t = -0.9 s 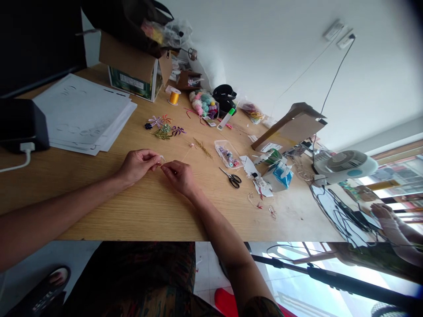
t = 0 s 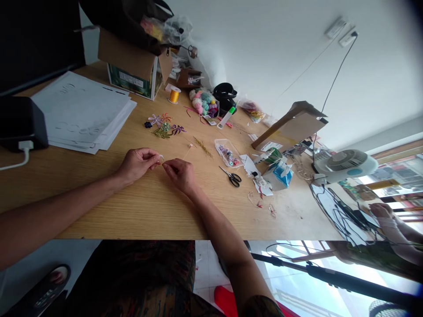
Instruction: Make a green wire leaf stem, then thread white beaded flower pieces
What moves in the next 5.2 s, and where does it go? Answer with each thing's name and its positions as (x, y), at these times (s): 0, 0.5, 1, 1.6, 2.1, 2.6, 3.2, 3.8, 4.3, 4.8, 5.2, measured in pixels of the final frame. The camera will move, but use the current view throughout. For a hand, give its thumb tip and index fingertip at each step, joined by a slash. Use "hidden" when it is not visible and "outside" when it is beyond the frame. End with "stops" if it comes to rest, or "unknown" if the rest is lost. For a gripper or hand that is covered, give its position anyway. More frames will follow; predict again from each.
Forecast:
small white flower piece on thin wire: (161, 158) (166, 163) (165, 163) (161, 158) (167, 164) (162, 159) (163, 159) (167, 164) (161, 159) (168, 165) (162, 158)
left hand: (164, 159)/(161, 161) (167, 164)/(165, 166) (166, 164)/(163, 165) (163, 157)/(160, 160) (167, 164)/(166, 166) (164, 160)/(162, 161) (165, 159)/(162, 162) (167, 164)/(165, 166) (164, 158)/(160, 162) (168, 166)/(166, 168) (164, 158)/(161, 161)
right hand: (164, 165)/(161, 167) (167, 161)/(165, 165) (169, 161)/(165, 163) (162, 166)/(159, 168) (171, 158)/(168, 162) (165, 164)/(162, 165) (162, 166)/(160, 167) (170, 159)/(168, 162) (162, 167)/(159, 168) (169, 161)/(166, 163) (162, 167)/(159, 169)

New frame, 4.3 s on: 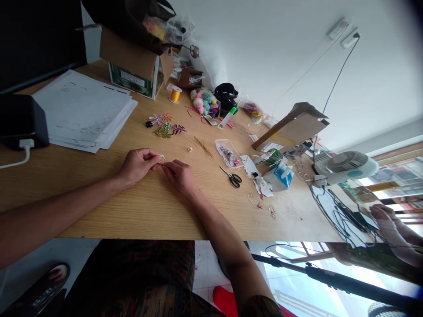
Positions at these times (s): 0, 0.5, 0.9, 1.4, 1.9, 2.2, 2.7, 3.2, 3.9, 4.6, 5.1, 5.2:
small white flower piece on thin wire: (162, 158) (168, 164) (163, 158) (168, 165) (162, 159) (168, 164) (163, 158) (168, 164) (168, 167) (166, 163) (163, 158) (162, 158)
left hand: (165, 158)/(161, 161) (169, 165)/(167, 168) (164, 158)/(161, 161) (169, 167)/(167, 169) (164, 159)/(162, 161) (168, 166)/(167, 167) (164, 158)/(162, 160) (168, 165)/(167, 167) (168, 169)/(166, 171) (167, 166)/(165, 167) (164, 158)/(162, 161) (164, 158)/(161, 161)
right hand: (163, 167)/(160, 168) (169, 160)/(166, 163) (163, 167)/(160, 168) (170, 161)/(167, 163) (164, 165)/(161, 168) (171, 159)/(168, 161) (163, 167)/(160, 169) (168, 161)/(165, 165) (170, 161)/(167, 162) (167, 164)/(164, 165) (163, 166)/(161, 169) (163, 167)/(161, 170)

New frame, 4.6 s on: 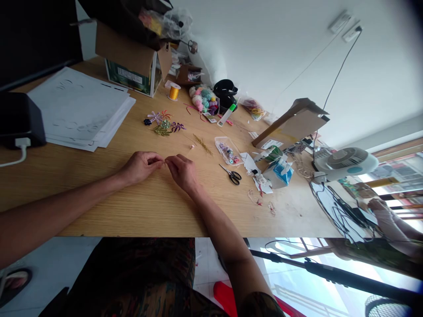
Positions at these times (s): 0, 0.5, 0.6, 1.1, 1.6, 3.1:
left hand: (166, 164)/(164, 165) (163, 156)/(160, 159) (162, 156)/(160, 159) (166, 162)/(165, 164) (164, 161)/(163, 163) (162, 155)/(159, 158)

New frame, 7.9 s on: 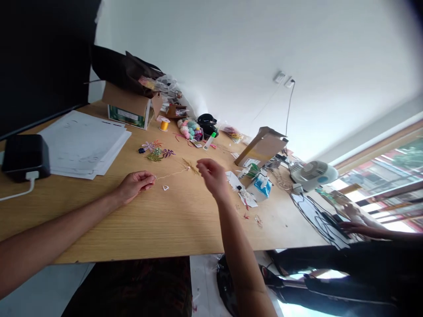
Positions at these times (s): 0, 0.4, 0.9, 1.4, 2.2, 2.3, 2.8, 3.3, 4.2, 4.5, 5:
small white flower piece on thin wire: (155, 178) (156, 178) (156, 178) (153, 179) (156, 179) (154, 177) (157, 183) (155, 178) (156, 180) (154, 180) (160, 187)
left hand: (158, 181)/(155, 181) (158, 179)/(155, 181) (158, 179)/(156, 181) (155, 175)/(153, 178) (158, 178)/(156, 180) (156, 176)/(153, 179) (159, 184)/(157, 183) (156, 177)/(153, 180) (158, 180)/(155, 182) (155, 179)/(153, 182) (160, 188)/(161, 189)
right hand: (196, 165)/(194, 164) (193, 171)/(187, 170) (185, 173)/(180, 168) (154, 186)/(151, 188) (158, 182)/(155, 185) (156, 184)/(153, 187) (164, 176)/(161, 179) (155, 185)/(151, 186) (155, 184)/(152, 186) (156, 188)/(155, 192) (160, 181)/(158, 183)

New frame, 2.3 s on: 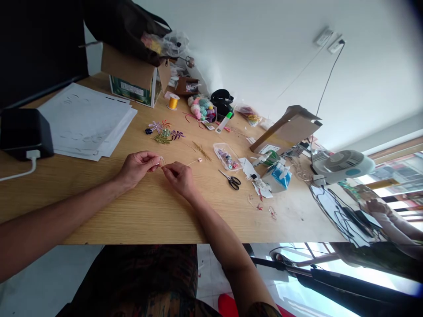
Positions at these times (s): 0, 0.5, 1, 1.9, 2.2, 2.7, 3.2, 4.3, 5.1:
small white flower piece on thin wire: (161, 160) (165, 168) (162, 162) (164, 164) (161, 164) (168, 172) (162, 165) (168, 172) (167, 165)
left hand: (163, 160)/(160, 163) (167, 169)/(165, 168) (163, 162)/(160, 164) (165, 164)/(162, 167) (163, 163)/(160, 166) (168, 173)/(169, 174) (163, 165)/(161, 168) (168, 172)/(168, 174) (167, 166)/(166, 164)
right hand: (163, 169)/(161, 171) (173, 160)/(169, 163) (163, 169)/(159, 170) (163, 168)/(159, 170) (164, 172)/(163, 176) (168, 165)/(165, 168) (165, 169)/(162, 172) (169, 166)/(167, 169) (168, 162)/(170, 167)

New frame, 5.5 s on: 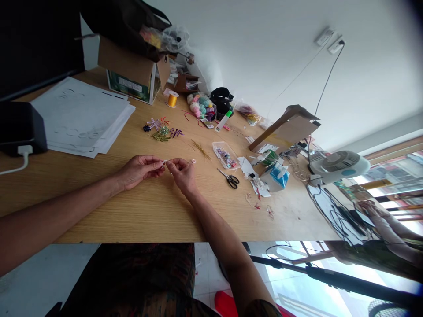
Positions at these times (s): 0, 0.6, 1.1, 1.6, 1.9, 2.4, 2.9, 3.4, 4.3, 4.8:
right hand: (165, 160)/(166, 166) (162, 164)/(162, 168) (170, 161)/(167, 164) (160, 170)/(158, 172) (169, 161)/(166, 164) (161, 169)/(159, 171) (170, 161)/(167, 163) (160, 169)/(158, 171) (161, 169)/(158, 171) (168, 162)/(166, 165)

